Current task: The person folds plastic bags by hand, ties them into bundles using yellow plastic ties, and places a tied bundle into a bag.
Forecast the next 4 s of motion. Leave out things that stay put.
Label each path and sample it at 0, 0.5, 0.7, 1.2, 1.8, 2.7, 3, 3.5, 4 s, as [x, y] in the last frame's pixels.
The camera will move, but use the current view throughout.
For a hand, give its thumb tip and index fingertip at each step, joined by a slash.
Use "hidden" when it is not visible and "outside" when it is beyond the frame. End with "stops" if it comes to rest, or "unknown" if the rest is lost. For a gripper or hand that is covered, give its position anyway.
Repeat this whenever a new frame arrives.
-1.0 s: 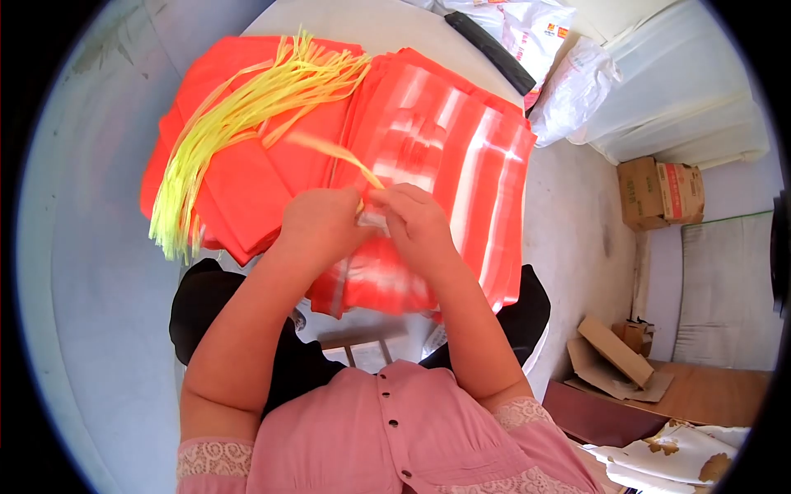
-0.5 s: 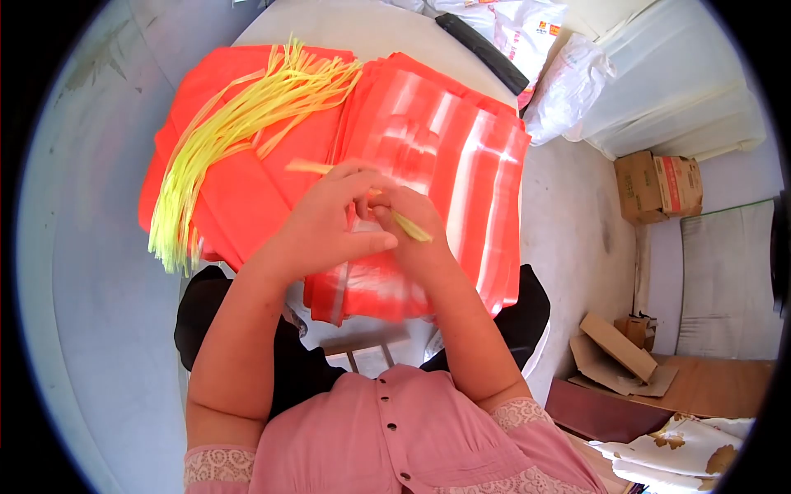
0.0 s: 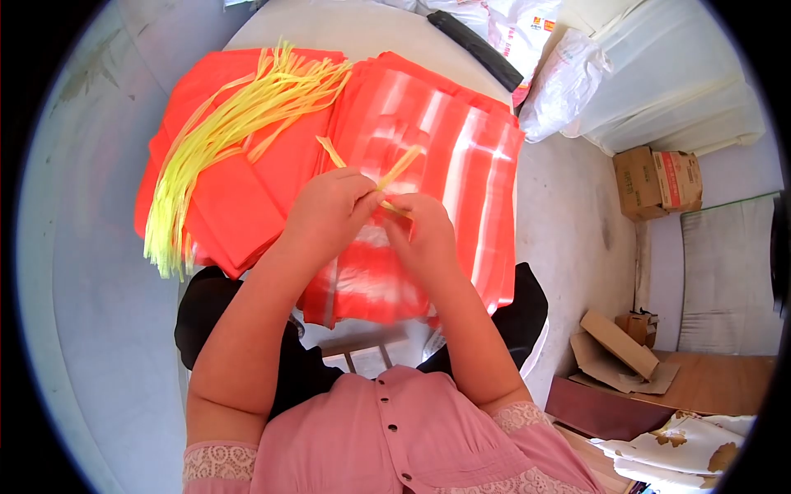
yellow plastic tie: [378, 191] [390, 207] [388, 202] [382, 204] [379, 206] [379, 194] [384, 188] [383, 195] [379, 200]
left hand: [376, 196]/[370, 194] [383, 205]/[378, 201] [381, 199]/[376, 197] [363, 198]/[336, 196] [358, 203]/[324, 199] [357, 187]/[359, 135] [366, 197]/[367, 187] [372, 212]/[365, 211] [369, 195]/[364, 199]
right hand: [391, 211]/[394, 195] [393, 213]/[390, 205] [390, 210]/[392, 205] [411, 215]/[410, 196] [401, 204]/[398, 206] [380, 198]/[376, 194] [382, 197]/[385, 189] [383, 204]/[377, 181] [382, 217]/[379, 196]

